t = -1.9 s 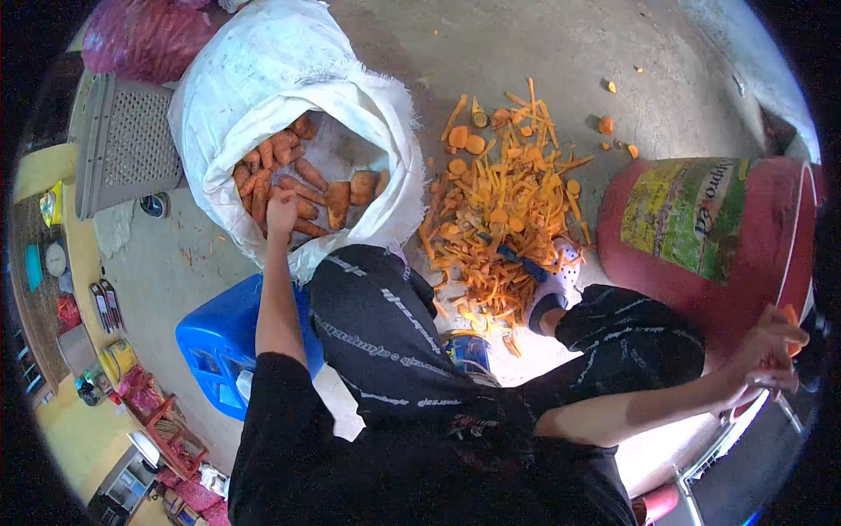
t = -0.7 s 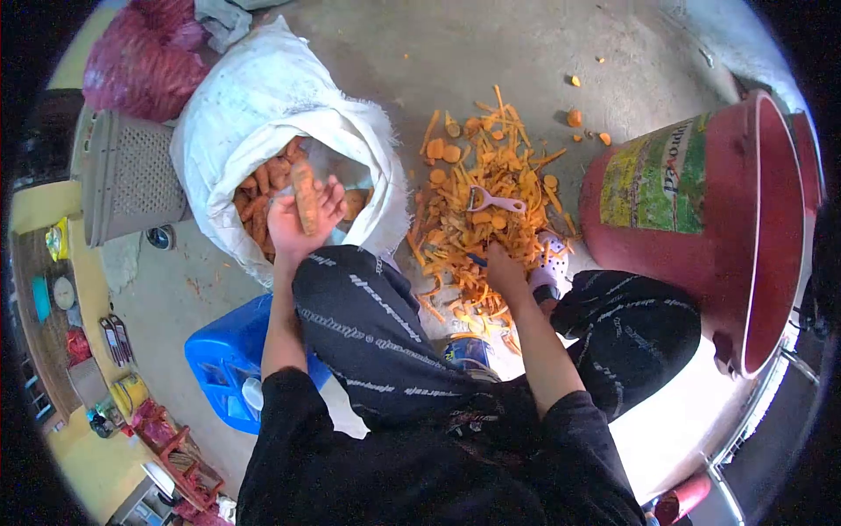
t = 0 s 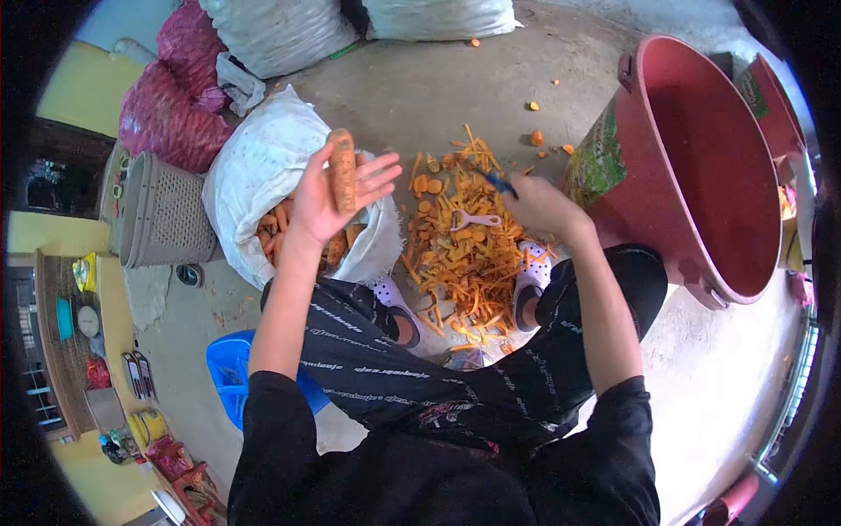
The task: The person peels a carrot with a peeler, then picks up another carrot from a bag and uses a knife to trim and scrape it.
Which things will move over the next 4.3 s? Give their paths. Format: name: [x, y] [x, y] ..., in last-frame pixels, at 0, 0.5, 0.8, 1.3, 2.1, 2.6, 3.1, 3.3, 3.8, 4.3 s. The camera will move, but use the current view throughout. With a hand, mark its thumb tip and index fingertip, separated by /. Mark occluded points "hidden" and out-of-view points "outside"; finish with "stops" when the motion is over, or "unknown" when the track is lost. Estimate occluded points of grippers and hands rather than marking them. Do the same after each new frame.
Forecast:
blue-handled knife: [494, 181] [464, 183] [450, 195] [442, 209] [455, 194] [473, 162] [434, 180] [437, 183] [466, 179] [482, 219]
carrot: [343, 171] [422, 198] [433, 208] [434, 211] [405, 207] [409, 189] [429, 197] [434, 197] [412, 194] [394, 198]
left hand: [331, 143]/[365, 160] [438, 208]/[421, 186] [440, 217]/[430, 194] [443, 221]/[434, 196] [428, 210]/[421, 202] [428, 205]/[414, 188] [428, 215]/[423, 193] [433, 217]/[429, 196] [431, 204]/[421, 193] [405, 191]/[405, 193]
right hand: [503, 193]/[515, 194] [467, 193]/[473, 201] [426, 227]/[468, 213] [423, 225]/[464, 228] [464, 210]/[482, 195] [468, 173]/[491, 178] [411, 204]/[461, 200] [418, 201]/[464, 201] [447, 185]/[477, 184] [494, 257]/[489, 243]

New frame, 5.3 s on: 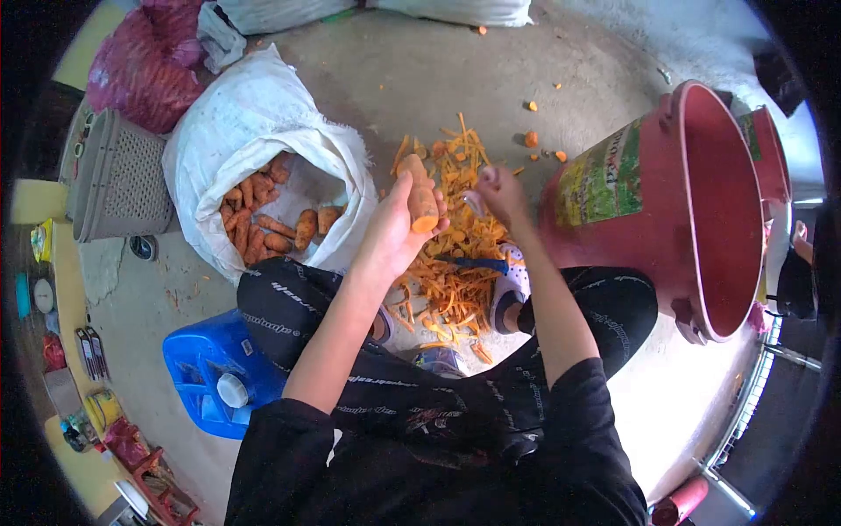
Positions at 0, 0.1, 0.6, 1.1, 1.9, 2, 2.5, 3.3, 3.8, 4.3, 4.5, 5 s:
pink Y-shaped peeler: [480, 192] [503, 160] [513, 245] [478, 248] [489, 222] [493, 218] [523, 197] [489, 226] [538, 180] [482, 258] [489, 236] [541, 192]
carrot: [419, 193] [419, 205] [444, 252] [448, 257] [462, 274] [470, 279] [446, 256] [459, 274] [450, 253] [448, 245] [455, 265] [462, 264]
left hand: [404, 171]/[430, 180] [402, 179]/[429, 191] [428, 221]/[453, 226] [429, 226]/[447, 242] [440, 235]/[471, 238] [451, 244]/[481, 251] [434, 236]/[455, 241] [440, 239]/[466, 249] [435, 233]/[460, 242] [429, 229]/[447, 253] [439, 238]/[466, 255] [451, 242]/[473, 249]
right hand: [480, 177]/[486, 181] [507, 152]/[507, 156] [535, 181]/[522, 188] [494, 190]/[494, 203] [496, 174]/[498, 187] [498, 165]/[500, 180] [538, 154]/[532, 160] [508, 171]/[500, 185] [542, 148]/[539, 157] [501, 202]/[494, 211] [509, 184]/[503, 198] [559, 153]/[551, 163]

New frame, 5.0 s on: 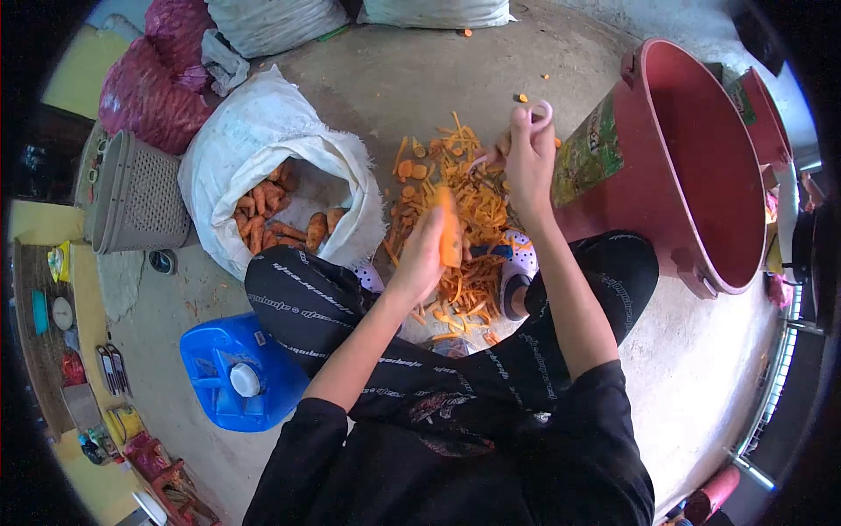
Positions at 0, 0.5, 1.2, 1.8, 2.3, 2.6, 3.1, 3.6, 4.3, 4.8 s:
pink Y-shaped peeler: [506, 147] [460, 209] [452, 205] [494, 150] [456, 211] [456, 209] [466, 180] [469, 174] [449, 205] [497, 141]
carrot: [448, 229] [429, 213] [427, 203] [445, 229] [431, 215] [431, 206] [448, 243] [429, 224] [424, 209] [453, 234]
left hand: [435, 208]/[458, 214] [413, 200]/[436, 213] [415, 197]/[442, 195] [433, 204]/[450, 211] [421, 202]/[428, 220] [418, 200]/[433, 203] [424, 209]/[456, 218] [421, 198]/[442, 204] [409, 196]/[436, 202] [443, 210]/[464, 223]
right hand: [519, 111]/[516, 124] [476, 158]/[474, 169] [460, 151]/[462, 164] [508, 113]/[504, 124] [474, 157]/[470, 167] [470, 155]/[470, 169] [477, 132]/[476, 146] [485, 125]/[485, 138] [464, 149]/[465, 164] [507, 108]/[504, 126]

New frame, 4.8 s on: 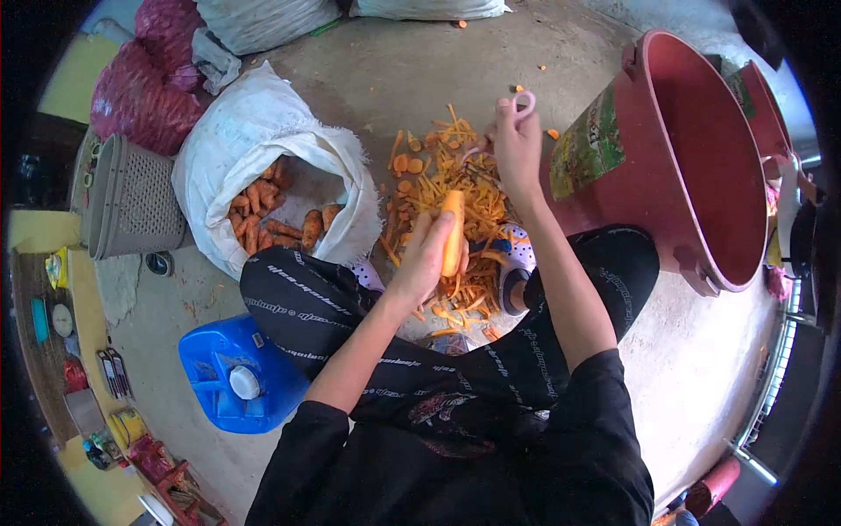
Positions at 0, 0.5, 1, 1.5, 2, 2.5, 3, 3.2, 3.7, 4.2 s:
pink Y-shaped peeler: [494, 135] [454, 213] [461, 184] [486, 167] [454, 219] [483, 146] [453, 211] [452, 215] [459, 185] [487, 150]
carrot: [451, 233] [418, 215] [443, 248] [433, 229] [425, 215] [456, 244] [423, 211] [425, 211] [443, 248] [432, 227]
left hand: [440, 209]/[461, 220] [404, 197]/[431, 195] [426, 209]/[452, 209] [422, 205]/[446, 202] [414, 200]/[433, 206] [441, 218]/[461, 225] [405, 197]/[428, 202] [409, 201]/[432, 206] [427, 213]/[443, 217] [416, 201]/[442, 206]
right hand: [505, 101]/[502, 121] [473, 156]/[470, 171] [474, 130]/[476, 146] [510, 113]/[506, 130] [474, 159]/[471, 174] [490, 108]/[492, 121] [470, 151]/[470, 164] [468, 153]/[466, 169] [473, 129]/[476, 144] [507, 106]/[502, 120]

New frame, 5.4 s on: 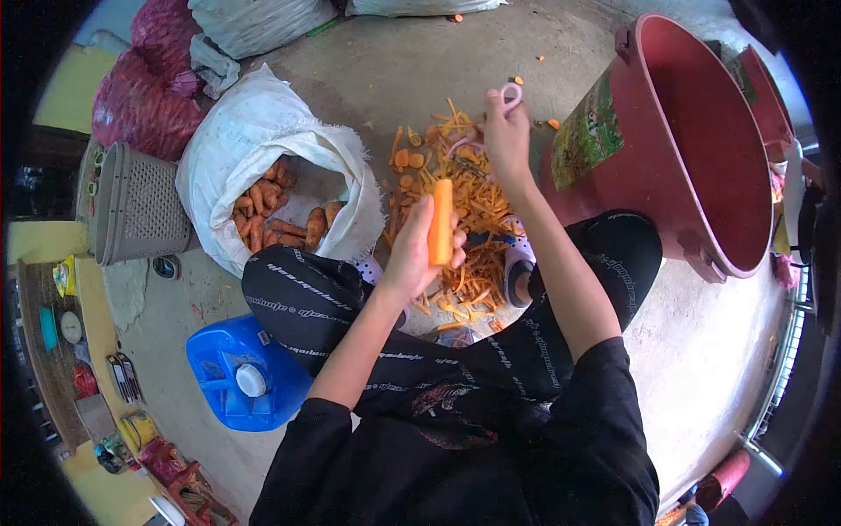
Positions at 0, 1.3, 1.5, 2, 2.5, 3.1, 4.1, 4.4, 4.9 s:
pink Y-shaped peeler: [481, 131] [484, 141] [480, 140] [445, 201] [484, 133] [482, 133] [500, 124] [449, 204] [495, 127]
left hand: [424, 197]/[449, 211] [434, 204]/[459, 214] [415, 195]/[438, 201] [418, 191]/[442, 186] [417, 195]/[441, 204] [429, 199]/[455, 207] [422, 198]/[446, 203] [412, 194]/[431, 207] [423, 195]/[453, 209]
right hand: [494, 91]/[492, 110] [491, 102]/[493, 116] [495, 97]/[495, 112] [457, 139]/[455, 155] [502, 88]/[500, 103] [496, 92]/[495, 108] [517, 82]/[513, 97] [466, 145]/[465, 157] [516, 85]/[511, 103]

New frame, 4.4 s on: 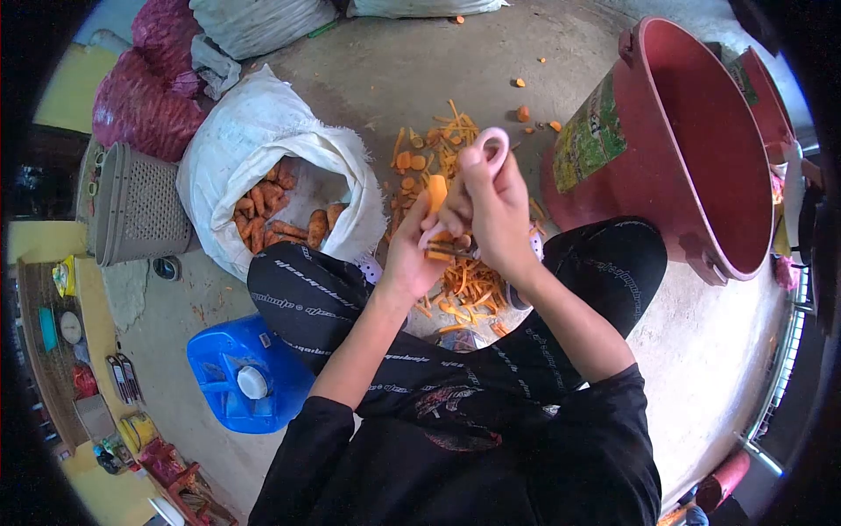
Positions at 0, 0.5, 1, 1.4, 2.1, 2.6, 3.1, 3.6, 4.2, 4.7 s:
pink Y-shaped peeler: [456, 206] [500, 130] [450, 199] [503, 131] [487, 126] [472, 180] [450, 252] [513, 147] [591, 110] [467, 183]
carrot: [438, 213] [445, 228] [435, 216] [441, 226] [456, 239] [425, 207] [410, 227] [530, 65] hidden hidden
left hand: [417, 196]/[437, 209] [429, 197]/[459, 211] [415, 198]/[439, 197] [425, 196]/[451, 204] [441, 209]/[465, 212] [444, 209]/[437, 200] [377, 172]/[384, 183] [274, 170]/[282, 165] [279, 205]/[283, 206] [326, 239]/[311, 231]
right hand: [474, 148]/[472, 159] [521, 88]/[516, 106] [464, 146]/[465, 161] [524, 88]/[521, 103] [504, 85]/[502, 102] [449, 198]/[450, 186] [422, 224]/[420, 248] [556, 83]/[515, 97] [607, 87]/[605, 80] [460, 178]/[470, 175]

